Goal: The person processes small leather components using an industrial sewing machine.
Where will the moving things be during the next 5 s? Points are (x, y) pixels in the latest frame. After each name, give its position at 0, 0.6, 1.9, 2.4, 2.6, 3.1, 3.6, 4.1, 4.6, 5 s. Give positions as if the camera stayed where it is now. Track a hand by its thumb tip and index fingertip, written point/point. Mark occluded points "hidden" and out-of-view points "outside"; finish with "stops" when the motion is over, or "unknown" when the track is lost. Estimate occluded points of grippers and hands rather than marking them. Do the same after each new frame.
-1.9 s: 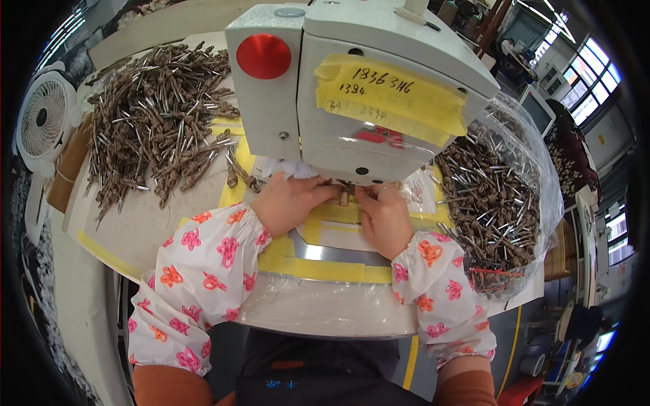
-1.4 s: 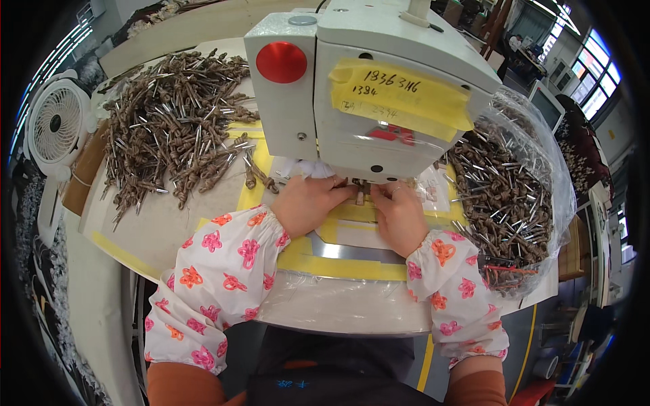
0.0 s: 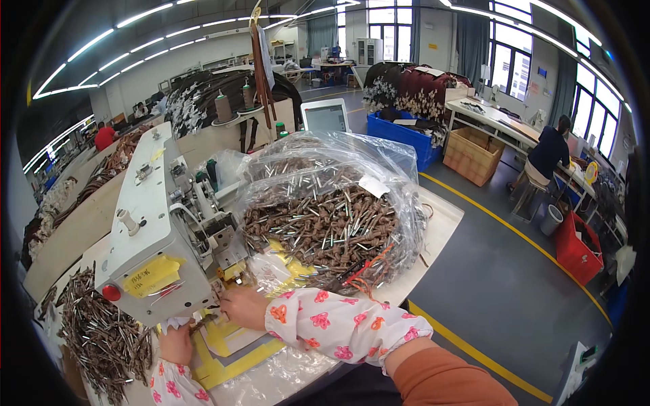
white paper slip: (373, 186) (373, 186) (372, 196) (329, 202) (353, 213) (376, 231) (375, 218) (385, 217) stops
clear plastic bag of brown cords: (330, 211) (333, 214) (332, 213) (332, 222) (333, 221) (317, 219) stops
knotted brown cord with metal tips: (206, 314) (199, 321) (187, 330) (187, 330) (187, 330) (187, 330) (187, 330) (187, 330) (187, 330) hidden
knotted brown cord with metal tips: hidden hidden hidden hidden hidden hidden hidden hidden (252, 303) (233, 311)
left hand: (188, 330)/(189, 323) (196, 339)/(192, 331) (355, 220)/(358, 209) (316, 239)/(319, 214) (329, 233)/(329, 207) (285, 324)/(287, 300) (218, 340)/(207, 321) (222, 316)/(219, 304) (219, 324)/(218, 308) (226, 322)/(225, 314)
right hand: (232, 311)/(229, 305) (402, 210)/(413, 197) (397, 223)/(403, 218) (409, 220)/(411, 220) (408, 221)/(411, 219) (382, 238)/(384, 222) (383, 220)/(371, 202) (244, 239)/(249, 232) (254, 288)/(251, 281) (244, 312)/(238, 302)

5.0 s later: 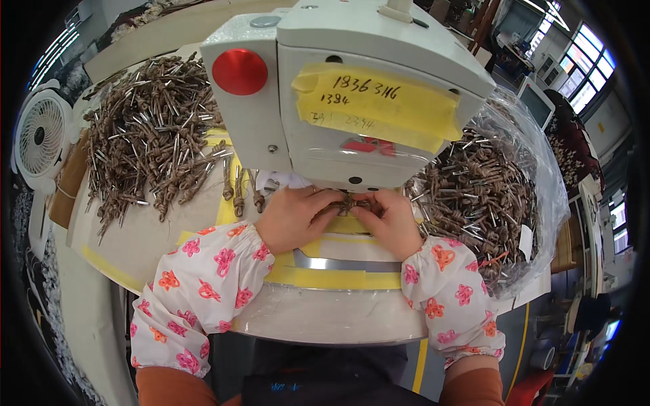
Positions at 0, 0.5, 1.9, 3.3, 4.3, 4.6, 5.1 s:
knotted brown cord with metal tips: (347, 204) (347, 197) (344, 197) (337, 200) (237, 187) stops
knotted brown cord with metal tips: hidden hidden hidden hidden (346, 238) (331, 215) (345, 200)
left hand: (330, 211)/(337, 202) (322, 203)/(338, 195) (312, 203)/(335, 195) (301, 207)/(321, 200) (315, 202)/(323, 188) (331, 217)/(334, 198) (326, 204)/(338, 195)
right hand: (357, 213)/(358, 198) (360, 205)/(361, 196) (368, 216)/(356, 198) (347, 202)/(348, 193) (360, 223)/(355, 212) (350, 210)/(349, 202) (359, 207)/(360, 198)

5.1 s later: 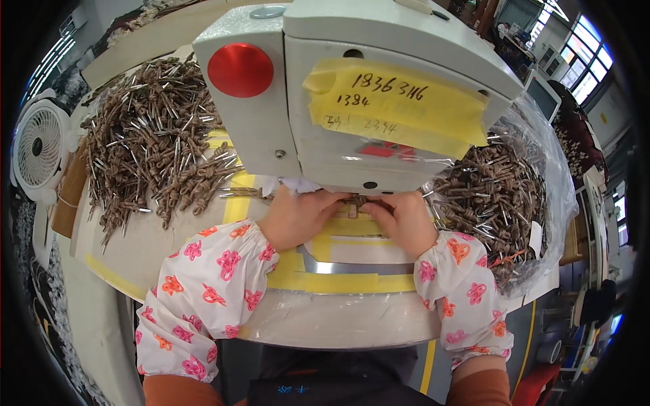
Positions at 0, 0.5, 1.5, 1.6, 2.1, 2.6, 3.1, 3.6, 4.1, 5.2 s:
knotted brown cord with metal tips: (354, 201) (353, 200) (355, 195) (355, 194) (353, 193) (356, 196) (353, 195) (338, 200) (231, 195) (231, 195)
left hand: (334, 205)/(347, 196) (325, 209)/(345, 199) (317, 201)/(345, 192) (318, 201)/(345, 192) (318, 197)/(344, 188) (321, 200)/(342, 191) (323, 199)/(343, 193) (290, 200)/(307, 190) (321, 201)/(334, 188) (314, 212)/(319, 205)
right hand: (369, 207)/(369, 198) (372, 208)/(367, 199) (383, 215)/(371, 198) (383, 215)/(372, 197) (382, 214)/(371, 195) (381, 213)/(371, 195) (372, 208)/(364, 186) (368, 204)/(370, 201) (444, 182)/(442, 181) (336, 219)/(337, 207)

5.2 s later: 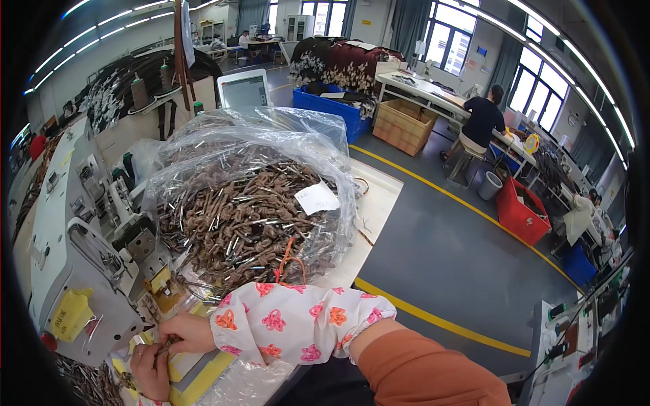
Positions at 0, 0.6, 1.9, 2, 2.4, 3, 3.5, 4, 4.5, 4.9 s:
knotted brown cord with metal tips: (168, 343) (165, 343) (168, 323) (168, 324) (163, 329) (167, 316) (169, 323) (164, 332) (125, 381) (125, 381)
left hand: (162, 355)/(159, 349) (161, 355)/(158, 345) (163, 349)/(164, 327) (163, 348)/(163, 327) (163, 348)/(162, 331) (168, 339)/(169, 325) (160, 347)/(160, 332) (157, 350)/(156, 338) (152, 350)/(145, 337) (157, 348)/(153, 332)
right hand: (171, 349)/(166, 341) (174, 347)/(167, 338) (186, 319)/(172, 316) (187, 319)/(172, 317) (191, 318)/(171, 319) (196, 311)/(177, 309) (184, 324)/(169, 316) (174, 327)/(167, 321) (199, 226)/(202, 215) (188, 236)/(190, 227)

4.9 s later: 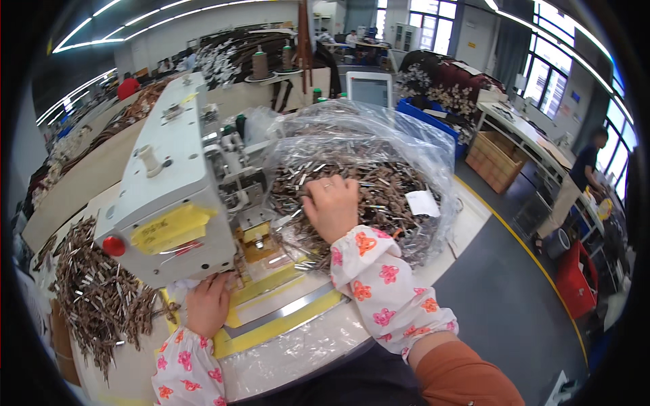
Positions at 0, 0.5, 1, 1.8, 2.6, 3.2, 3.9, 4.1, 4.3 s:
knotted brown cord with metal tips: hidden (238, 292) (234, 286) (245, 285) (231, 276) stops
right hand: (303, 201)/(309, 194) (241, 303)/(236, 292) (232, 293)/(235, 286) (237, 295)/(235, 285) (256, 275)/(255, 268) (262, 277)/(251, 273) stops

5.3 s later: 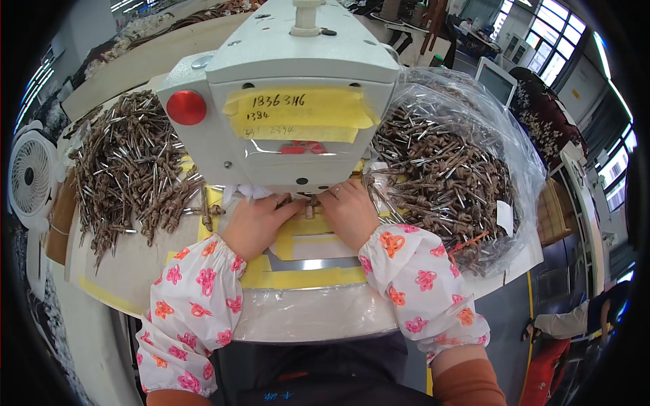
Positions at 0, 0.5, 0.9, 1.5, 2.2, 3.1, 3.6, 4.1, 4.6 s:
knotted brown cord with metal tips: (311, 202) (255, 208) (219, 210) stops
knotted brown cord with metal tips: hidden hidden (447, 156) (315, 220) (313, 208) (312, 200) stops
left hand: (280, 219)/(299, 206) (233, 205)/(247, 186) (274, 213)/(291, 195) (301, 231)/(305, 216) (294, 221)/(303, 211) (286, 217)/(302, 205) stops
right hand: (325, 209)/(321, 198) (424, 169)/(422, 162) (445, 156)/(445, 145) (323, 226)/(322, 215) (324, 215)/(326, 206) (332, 214)/(326, 207) (335, 219)/(324, 206) (336, 219)/(325, 204) (334, 215)/(325, 200)

